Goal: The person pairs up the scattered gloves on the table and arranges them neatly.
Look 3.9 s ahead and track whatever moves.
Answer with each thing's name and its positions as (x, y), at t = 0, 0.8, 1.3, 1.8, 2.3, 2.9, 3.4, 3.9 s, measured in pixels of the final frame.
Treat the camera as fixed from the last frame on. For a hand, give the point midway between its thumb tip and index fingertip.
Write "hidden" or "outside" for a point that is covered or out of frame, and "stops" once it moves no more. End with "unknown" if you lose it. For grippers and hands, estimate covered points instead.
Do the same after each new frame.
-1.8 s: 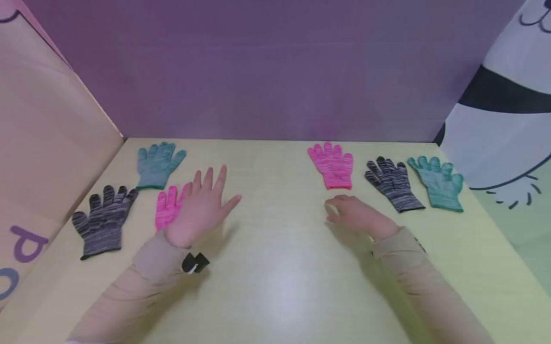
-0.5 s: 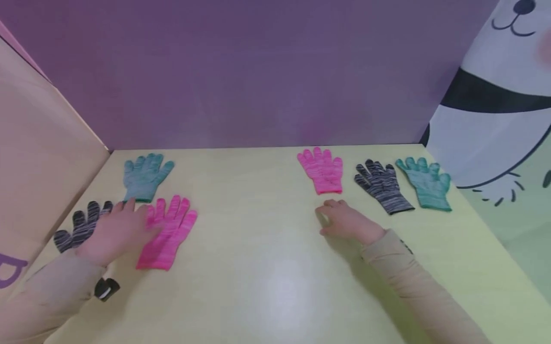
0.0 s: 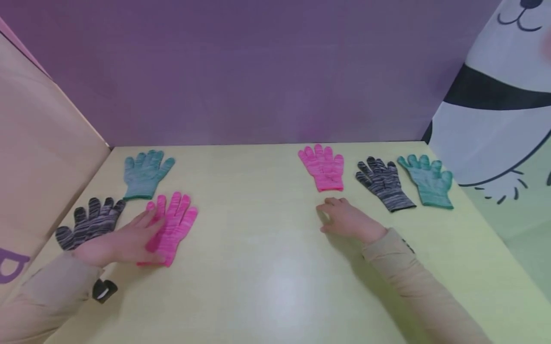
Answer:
left hand: (169, 239) (172, 245) (174, 246) (173, 248) (172, 249) (168, 247) (169, 241) (169, 165)

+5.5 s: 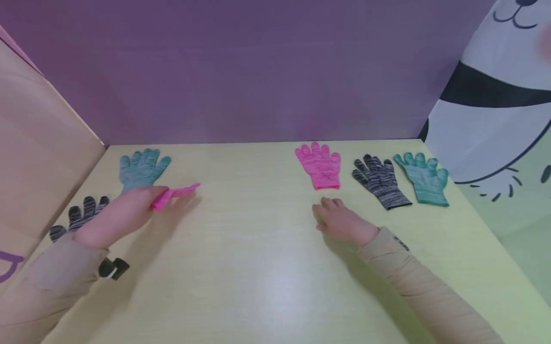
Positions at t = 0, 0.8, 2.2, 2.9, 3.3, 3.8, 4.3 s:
pink knit glove: (170, 195) (212, 158) hidden (244, 181) stops
left hand: (170, 195) (210, 164) unknown

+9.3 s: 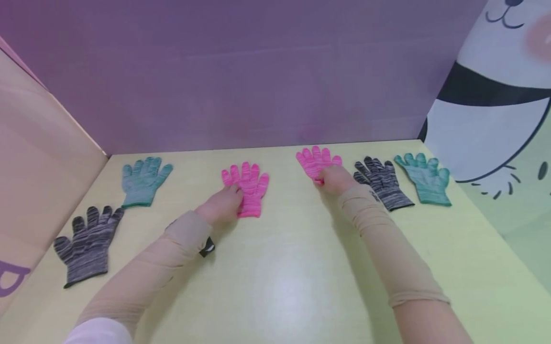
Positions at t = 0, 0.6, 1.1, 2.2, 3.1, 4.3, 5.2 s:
pink knit glove: (319, 165) (320, 165) (321, 159) (296, 148) (294, 180) (293, 185) (290, 187)
right hand: (319, 184) (321, 183) (313, 161) (309, 151) (288, 189) (285, 210) (289, 207)

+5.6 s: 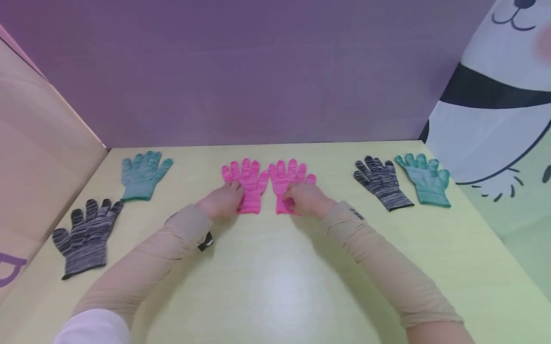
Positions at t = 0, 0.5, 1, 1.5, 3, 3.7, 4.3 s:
left hand: (244, 196) (242, 197) (242, 194) (257, 196) (279, 184) stops
right hand: (291, 207) (289, 201) (291, 191) (303, 181) (311, 187) (308, 186) (306, 189)

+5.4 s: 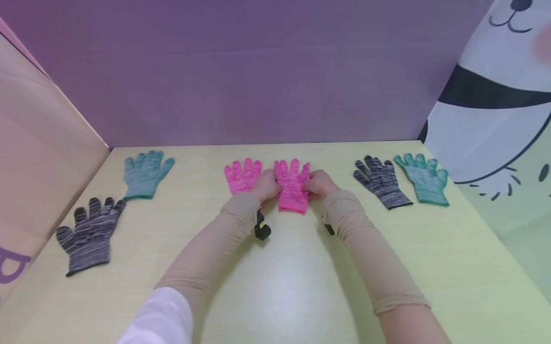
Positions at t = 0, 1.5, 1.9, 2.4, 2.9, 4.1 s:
pink knit glove: (292, 186) (291, 178) (281, 173) (261, 170) (249, 176) (247, 185)
left hand: (280, 188) (282, 176) (271, 169) (251, 167) (238, 178) (234, 190)
right hand: (304, 187) (300, 171) (290, 168) (270, 166) (260, 172) (261, 185)

